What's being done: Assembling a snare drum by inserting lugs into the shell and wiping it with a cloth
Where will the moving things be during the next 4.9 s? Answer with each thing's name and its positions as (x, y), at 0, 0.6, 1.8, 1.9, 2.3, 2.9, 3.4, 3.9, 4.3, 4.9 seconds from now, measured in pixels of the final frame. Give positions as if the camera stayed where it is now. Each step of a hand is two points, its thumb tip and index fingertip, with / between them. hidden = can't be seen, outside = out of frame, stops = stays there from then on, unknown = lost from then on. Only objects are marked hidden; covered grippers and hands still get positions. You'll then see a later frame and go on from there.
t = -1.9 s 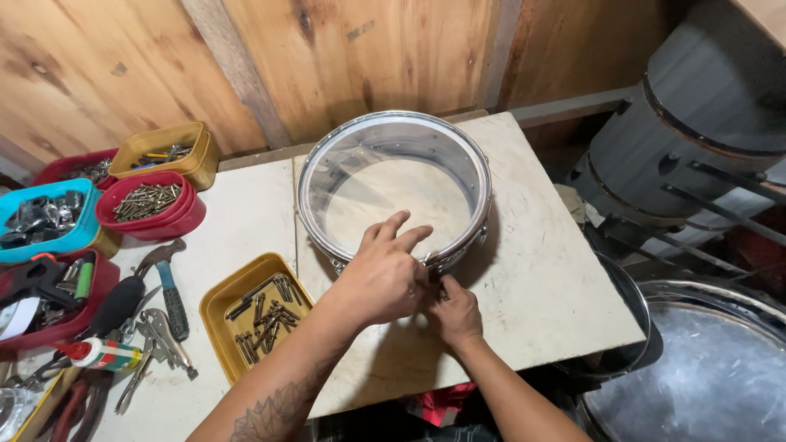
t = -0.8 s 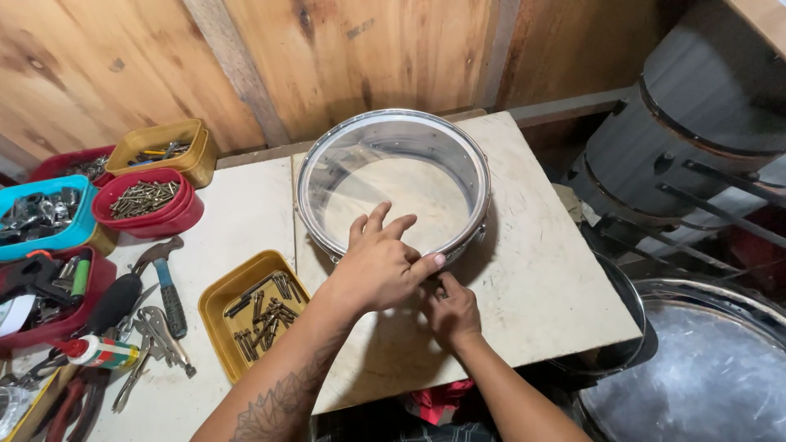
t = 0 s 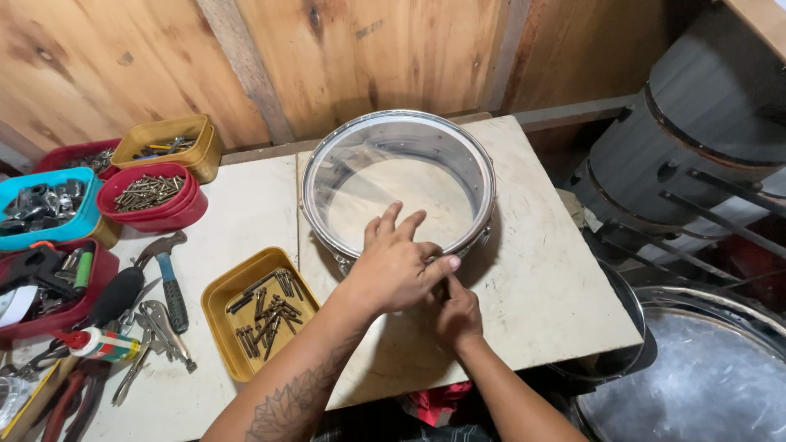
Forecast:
left hand: (456, 261)/(437, 259) (463, 266)/(441, 272) (448, 255)/(415, 261) (460, 257)/(436, 258) (459, 254)/(432, 257) (424, 269)/(407, 259) (425, 288)/(419, 285) (428, 273)/(437, 270) (415, 286)/(411, 278) (434, 268)/(431, 262)

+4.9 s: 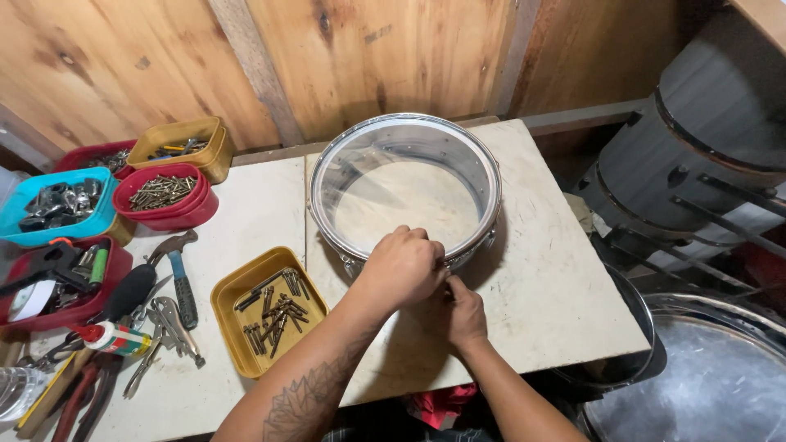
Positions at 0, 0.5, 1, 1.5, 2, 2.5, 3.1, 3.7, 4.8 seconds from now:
metal tension rod: (435, 265) (434, 261) (416, 260) (398, 259) (382, 258) (296, 278) (299, 278) (235, 267) hidden
small metal drum lug: (446, 294) (447, 294) (451, 297) (457, 285) (451, 272) (453, 278) stops
left hand: (439, 269)/(435, 264) (445, 276)/(427, 289) (445, 270)/(435, 281) (437, 281)/(423, 268) (396, 257)/(382, 258) (306, 273)/(308, 287) (310, 273)/(307, 292) (245, 259)/(253, 266) (212, 330)/(224, 332)
right hand: (436, 295)/(438, 291) (429, 294)/(438, 291) (436, 300)/(441, 288) (449, 281)/(442, 267) (430, 271)/(439, 265) (439, 269)/(443, 264) (431, 264)/(442, 269) stops

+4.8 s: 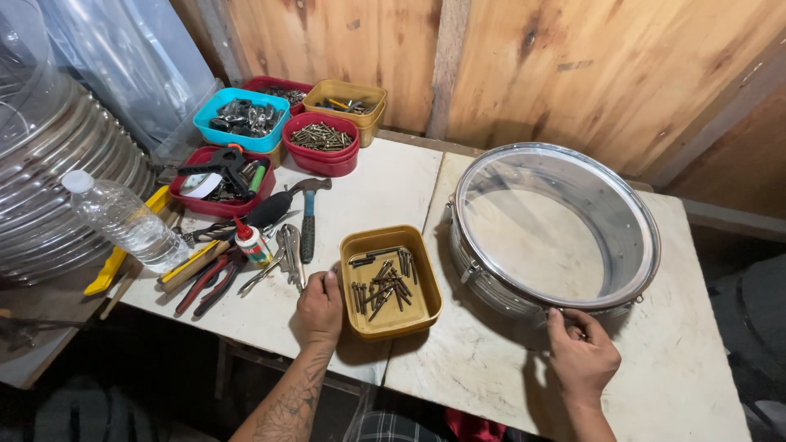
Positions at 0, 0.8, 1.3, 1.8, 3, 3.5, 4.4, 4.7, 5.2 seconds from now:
metal tension rod: hidden hidden hidden hidden hidden hidden (329, 255) (356, 255) hidden
small metal drum lug: (576, 331) (606, 341) (578, 327) stops
left hand: (328, 275)/(331, 281) (330, 275)/(329, 282) (331, 275)/(331, 280) (331, 275)/(333, 281) (331, 275)/(330, 280) (330, 276)/(330, 279) (327, 258)/(332, 257) (360, 256)/(360, 245) (380, 272)/(379, 262)
right hand: (558, 309)/(564, 316) (587, 319)/(590, 321) (562, 310)/(568, 311) (564, 315)/(566, 308) (554, 308)/(566, 313) (551, 309)/(563, 315) (555, 308)/(568, 315) (551, 309)/(565, 317) (563, 307)/(566, 318)

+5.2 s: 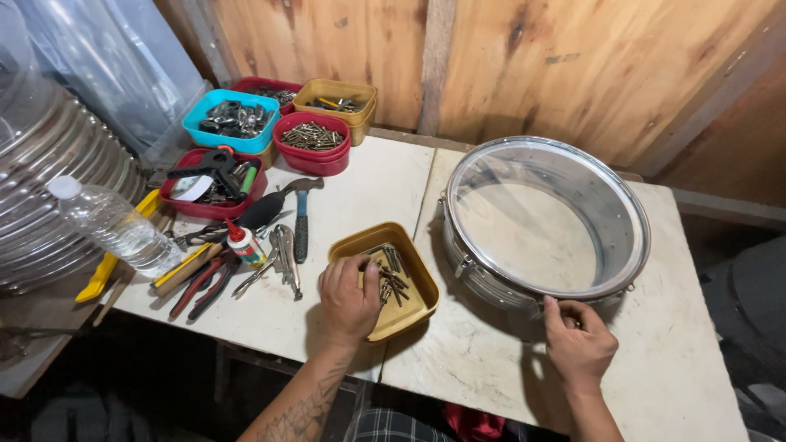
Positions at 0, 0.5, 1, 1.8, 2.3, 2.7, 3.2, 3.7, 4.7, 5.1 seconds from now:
yellow plastic tub of tension rods: (384, 281) (384, 287) (405, 293) stops
small metal drum lug: (571, 322) (569, 325) hidden hidden (576, 315) (570, 311) (575, 311) (570, 310) (574, 315) (547, 307)
left hand: (371, 269)/(371, 259) (423, 298)/(419, 285) (475, 321)/(471, 307) (445, 298)/(435, 280) (449, 301)/(438, 281) (449, 301)/(437, 281) (449, 302)/(437, 281) (449, 301)/(438, 281) (450, 299)/(440, 281) (416, 281)/(419, 275)
right hand: (555, 298)/(558, 309) (549, 304)/(558, 298) (563, 312)/(551, 296) (556, 309)/(546, 297) (553, 307)/(548, 299) (545, 305)/(554, 307) (551, 305)/(554, 292) (550, 305)/(554, 292) (553, 311)/(556, 300) (520, 306)/(525, 296)

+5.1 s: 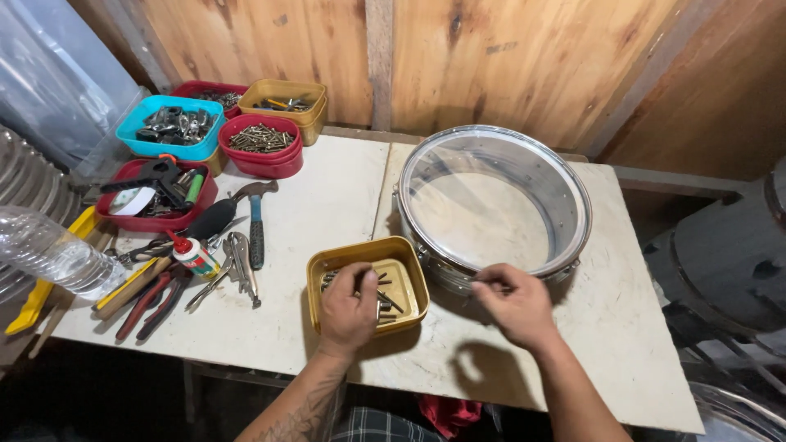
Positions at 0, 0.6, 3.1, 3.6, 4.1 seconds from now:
left hand: (369, 274)/(373, 269) (345, 269)/(351, 264) (404, 284)/(393, 270) stops
right hand: (473, 290)/(478, 279) (396, 268)/(396, 250) unknown

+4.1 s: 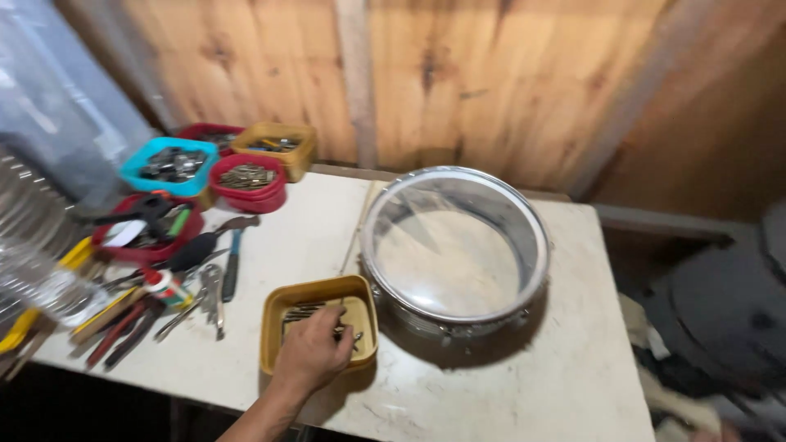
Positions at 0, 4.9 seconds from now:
left hand: (352, 326)/(346, 308) outside

